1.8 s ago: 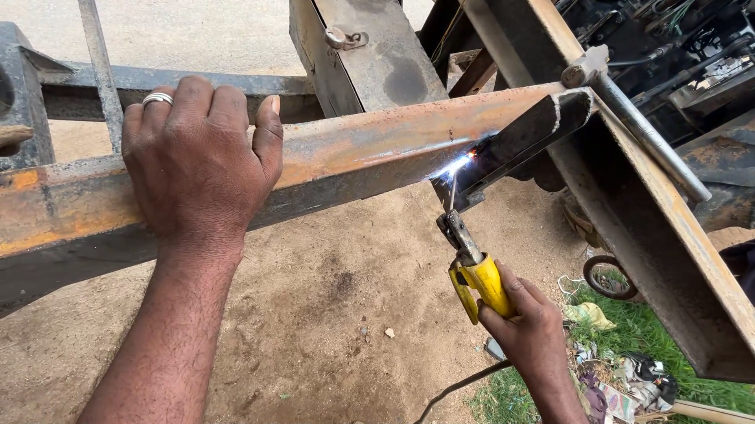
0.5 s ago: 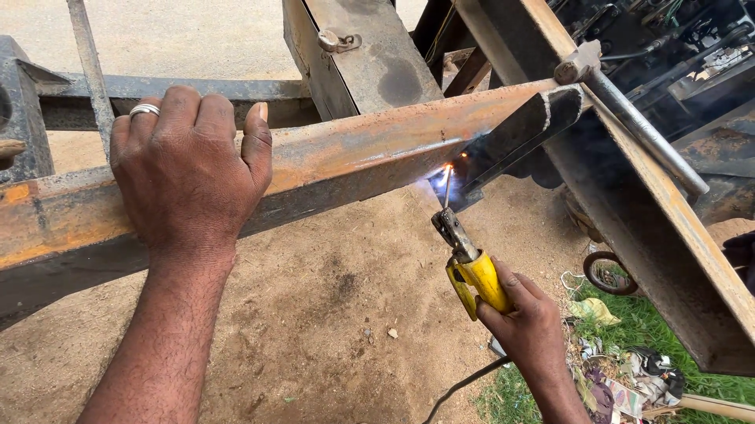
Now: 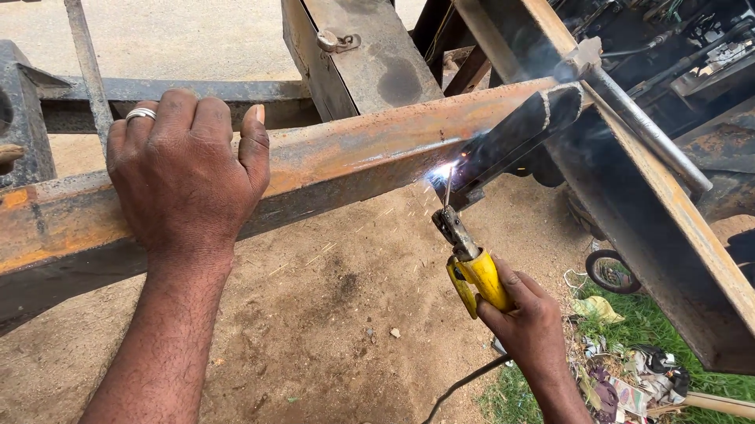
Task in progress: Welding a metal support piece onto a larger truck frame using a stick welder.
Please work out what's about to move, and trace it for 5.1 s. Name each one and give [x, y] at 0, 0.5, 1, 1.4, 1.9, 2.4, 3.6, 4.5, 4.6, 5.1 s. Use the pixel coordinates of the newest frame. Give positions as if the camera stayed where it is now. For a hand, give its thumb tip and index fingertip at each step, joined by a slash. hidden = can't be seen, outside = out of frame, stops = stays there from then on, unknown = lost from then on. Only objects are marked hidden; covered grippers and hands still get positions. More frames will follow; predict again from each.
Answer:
left hand: [254, 112]/[215, 129] [257, 113]/[215, 132] [257, 113]/[215, 132] [256, 112]/[214, 136] [256, 115]/[215, 136] [253, 116]/[217, 139] [256, 116]/[219, 147] stops

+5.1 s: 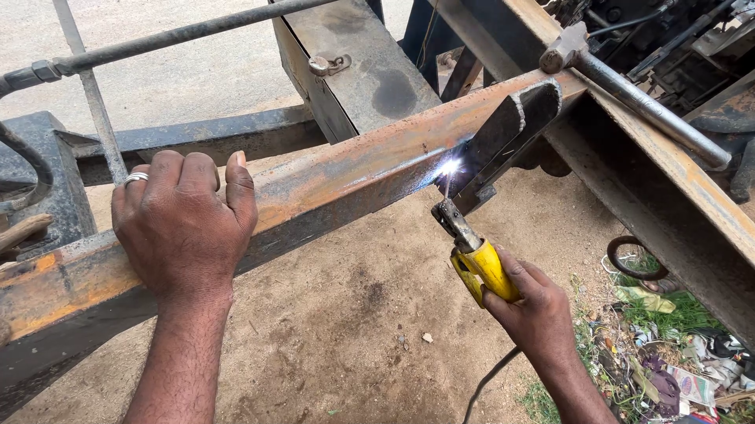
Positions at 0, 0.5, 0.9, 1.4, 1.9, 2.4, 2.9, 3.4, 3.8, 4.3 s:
yellow welding electrode holder with rod: [479, 257] [479, 255] [479, 256] [480, 254] [481, 253] [481, 251] [483, 251] [484, 252] [598, 331] [579, 271]
left hand: [235, 158]/[205, 189] [235, 160]/[206, 193] [234, 162]/[207, 196] [235, 162]/[205, 193] [235, 162]/[205, 193] [237, 162]/[208, 192] [237, 163]/[207, 193] [243, 169]/[213, 195] [257, 170]/[232, 182] [180, 136]/[153, 170]
right hand: [486, 296]/[495, 250] [485, 295]/[496, 249] [486, 295]/[496, 250] [485, 294]/[495, 248] [486, 293]/[496, 247] [486, 291]/[495, 245] [487, 289]/[499, 245] [495, 291]/[504, 250] [609, 342]/[604, 310] [585, 300]/[583, 262]

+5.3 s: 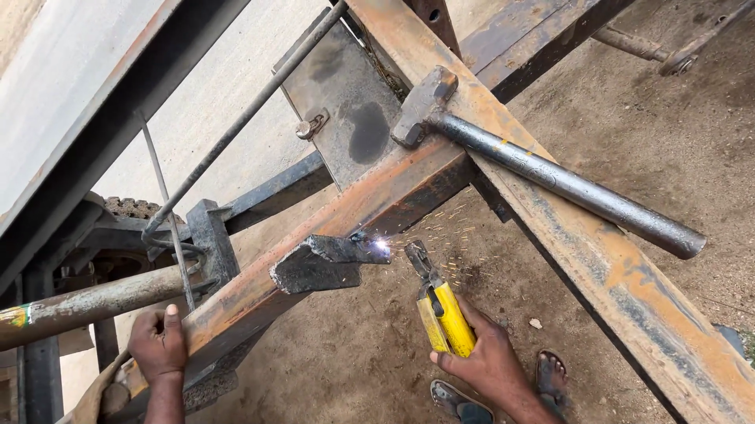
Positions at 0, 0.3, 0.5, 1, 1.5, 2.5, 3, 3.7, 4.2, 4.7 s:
yellow welding electrode holder with rod: [441, 306] [440, 307] [439, 309] [429, 324] [429, 324] hidden hidden [440, 311] [431, 317] [431, 321]
right hand: [431, 355]/[458, 289] [432, 359]/[455, 291] [429, 360]/[456, 296] [419, 375]/[441, 304] [418, 375]/[443, 304] unknown

